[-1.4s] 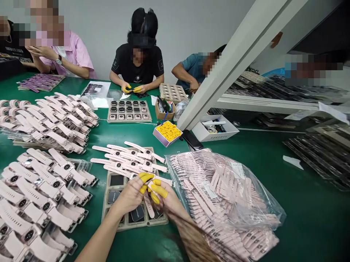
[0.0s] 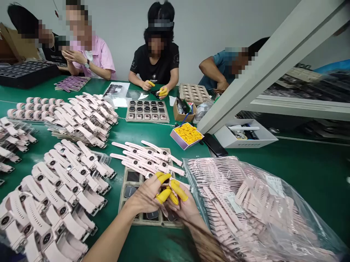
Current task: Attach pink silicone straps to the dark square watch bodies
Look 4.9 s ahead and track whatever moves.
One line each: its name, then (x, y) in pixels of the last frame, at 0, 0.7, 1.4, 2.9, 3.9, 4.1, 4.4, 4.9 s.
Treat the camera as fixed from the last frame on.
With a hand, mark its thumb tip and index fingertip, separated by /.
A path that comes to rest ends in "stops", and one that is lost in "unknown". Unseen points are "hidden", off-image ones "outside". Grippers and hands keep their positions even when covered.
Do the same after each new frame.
dark square watch body: (166, 183) (135, 177) stops
pink buckle strap: (179, 185) (149, 182) (151, 178) (151, 178) hidden hidden hidden hidden
pink perforated strap: hidden (123, 174) (116, 167) stops
dark square watch body: hidden hidden (155, 190) (160, 182) (165, 183) (165, 184) (163, 182) (133, 163)
pink buckle strap: hidden hidden hidden (192, 183) (173, 195) (173, 197) (176, 196) (151, 183)
left hand: (165, 189)/(173, 177) (119, 171)/(125, 173) (162, 202)/(162, 196) (165, 184)/(166, 182) (162, 188)/(171, 178) (164, 190)/(170, 182) (165, 187)/(169, 178) (144, 164)/(141, 160)
right hand: (171, 184)/(169, 190) (152, 184)/(150, 179) (210, 186)/(210, 186) (213, 193)/(200, 190) (171, 186)/(171, 196) (169, 186)/(171, 195) (171, 184)/(168, 190) (167, 188)/(165, 194)

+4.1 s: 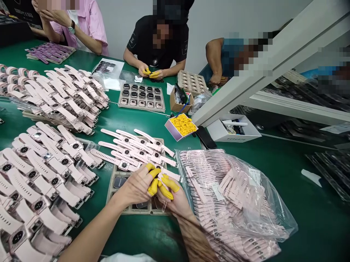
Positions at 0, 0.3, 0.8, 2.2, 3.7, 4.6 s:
dark square watch body: (156, 175) (155, 173) (124, 154) (156, 178) (155, 176) (160, 182)
pink buckle strap: (164, 188) (166, 187) (142, 174) hidden (172, 182) (173, 190)
pink perforated strap: hidden hidden (161, 182) (167, 176) (140, 169) (142, 172)
left hand: (155, 181)/(162, 174) (156, 179)/(161, 170) (136, 155)/(132, 150) (153, 180)/(164, 173) (135, 174)/(147, 175) (138, 188)/(140, 184)
right hand: (161, 178)/(162, 187) (164, 176)/(159, 181) (158, 180)/(156, 185) (161, 176)/(163, 184) (171, 187)/(168, 180) (197, 186)/(201, 184)

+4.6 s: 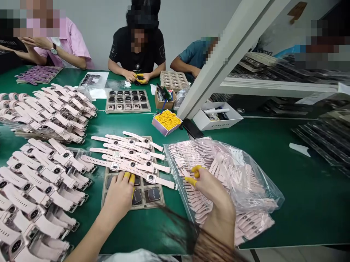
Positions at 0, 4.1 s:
dark square watch body: (127, 180) (121, 159)
left hand: (130, 186)/(132, 183) (126, 159)/(125, 156)
right hand: (187, 176)/(191, 173) (146, 173)/(147, 179)

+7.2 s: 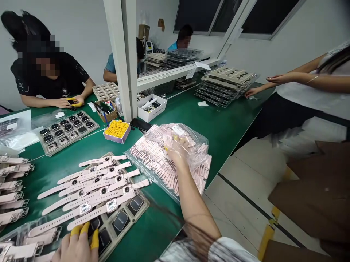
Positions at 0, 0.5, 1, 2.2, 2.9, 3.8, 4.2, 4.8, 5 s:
dark square watch body: (93, 226) hidden hidden (112, 200) (104, 206) (110, 204) (113, 203) (108, 205) (105, 215)
pink buckle strap: hidden (154, 148) (152, 154) (124, 207) (127, 210) (118, 222) (121, 219) (128, 200) (117, 210)
pink perforated strap: hidden hidden hidden hidden hidden (112, 206) (114, 204) (94, 218) (87, 223)
right hand: (166, 147)/(171, 137) (153, 149)/(155, 142) (151, 155)/(151, 154) (114, 197)/(118, 204) (112, 203)/(117, 209) (113, 203)/(117, 209) (113, 200)/(119, 206) (113, 204)/(117, 207) (115, 206)/(116, 208)

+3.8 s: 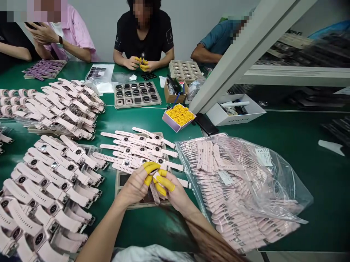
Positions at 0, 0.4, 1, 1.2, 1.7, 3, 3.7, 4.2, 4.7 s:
dark square watch body: (152, 173) (154, 174) (151, 173) (145, 178) (128, 178) stops
pink buckle strap: (154, 193) (156, 192) (172, 183) (156, 182) (141, 182) hidden hidden hidden hidden
pink perforated strap: (160, 178) (162, 179) (138, 177) (132, 177) (114, 178) (107, 173) stops
pink buckle strap: hidden hidden hidden hidden hidden (220, 167) (166, 178) (162, 177) (163, 176)
left hand: (151, 175)/(161, 166) (151, 179)/(160, 168) (144, 179)/(151, 162) (122, 174)/(131, 165) (109, 174)/(117, 174) (158, 175)/(159, 172) (150, 175)/(157, 162) (150, 176)/(159, 163) (155, 177)/(161, 167)
right hand: (157, 175)/(156, 182) (158, 173)/(159, 181) (157, 176)/(155, 180) (155, 177)/(152, 179) (146, 181)/(144, 181) (226, 163)/(220, 161) (164, 169)/(164, 176) (162, 173)/(160, 179) (161, 172)/(162, 179)

